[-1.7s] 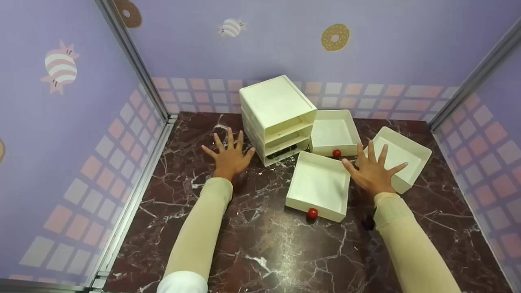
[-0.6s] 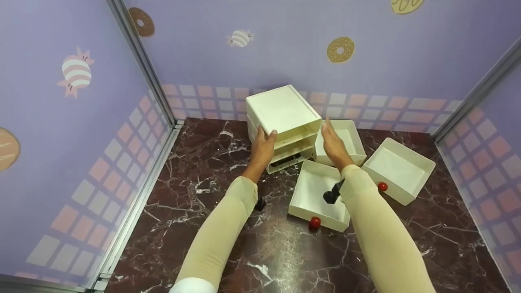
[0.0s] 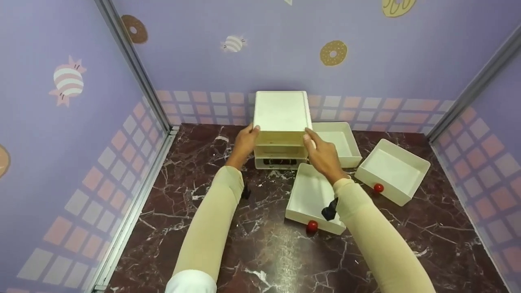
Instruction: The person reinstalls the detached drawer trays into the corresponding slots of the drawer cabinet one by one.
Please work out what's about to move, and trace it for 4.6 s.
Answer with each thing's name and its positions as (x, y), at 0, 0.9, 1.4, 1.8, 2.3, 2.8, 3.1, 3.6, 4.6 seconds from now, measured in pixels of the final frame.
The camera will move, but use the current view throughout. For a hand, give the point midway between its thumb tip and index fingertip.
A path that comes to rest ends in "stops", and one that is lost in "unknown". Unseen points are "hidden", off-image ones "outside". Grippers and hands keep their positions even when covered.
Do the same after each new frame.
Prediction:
white drawer cabinet: (282, 130) (290, 135) stops
white drawer tray with red knob: (317, 199) (317, 199) (317, 199) (320, 203) (320, 204) (299, 207) (288, 202) (288, 197) (287, 192)
left hand: (254, 121) (261, 126) stops
right hand: (302, 128) (303, 154) (304, 211) (308, 229) (307, 232) (288, 236) (278, 231) (279, 224) (273, 223)

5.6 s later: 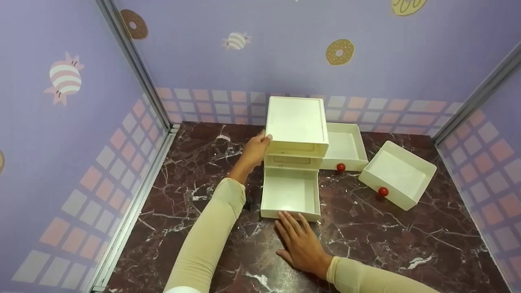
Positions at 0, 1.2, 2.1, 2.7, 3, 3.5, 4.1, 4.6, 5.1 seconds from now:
white drawer tray with red knob: (291, 190) (291, 182) (289, 181) (291, 175) stops
right hand: (273, 233) (273, 215) (272, 213) (277, 197) (276, 191) (275, 189) (294, 189) (364, 174) (375, 178)

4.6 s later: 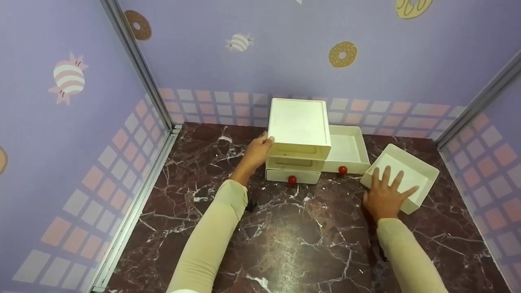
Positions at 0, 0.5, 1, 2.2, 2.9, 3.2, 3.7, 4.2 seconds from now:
white drawer tray with red knob: (400, 178) (400, 178) (400, 178) (364, 213) (356, 209) (352, 208) (341, 216) (322, 208)
right hand: (366, 176) (377, 181) (379, 179) (346, 230) (344, 230) (340, 231) (329, 239) (310, 233)

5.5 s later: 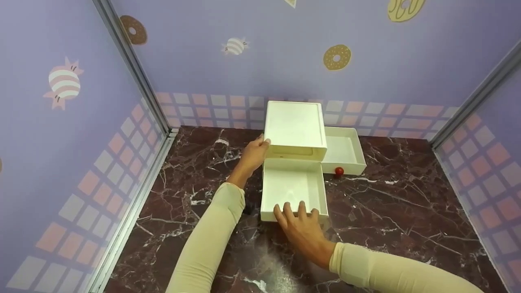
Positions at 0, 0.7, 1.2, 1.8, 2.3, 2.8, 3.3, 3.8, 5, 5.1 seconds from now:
white drawer tray with red knob: (294, 190) (292, 178) (292, 181) (291, 173) (290, 164) stops
right hand: (283, 212) (275, 206) (268, 230) (274, 206) (273, 184) (275, 184) (311, 182) (333, 169) stops

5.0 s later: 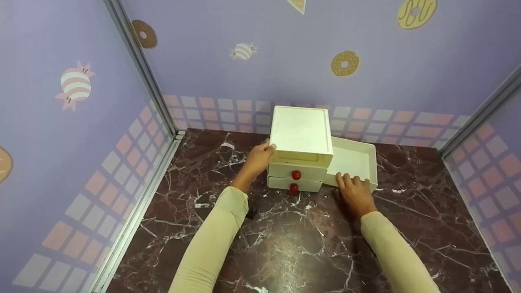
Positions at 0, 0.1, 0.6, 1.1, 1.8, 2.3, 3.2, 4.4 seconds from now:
white drawer tray with red knob: (351, 163) (351, 163) (368, 142) (373, 119) (329, 177) (316, 195) (302, 177) (300, 164)
right hand: (340, 176) (340, 176) (359, 157) (363, 138) (320, 200) (305, 217) (290, 194) (286, 202)

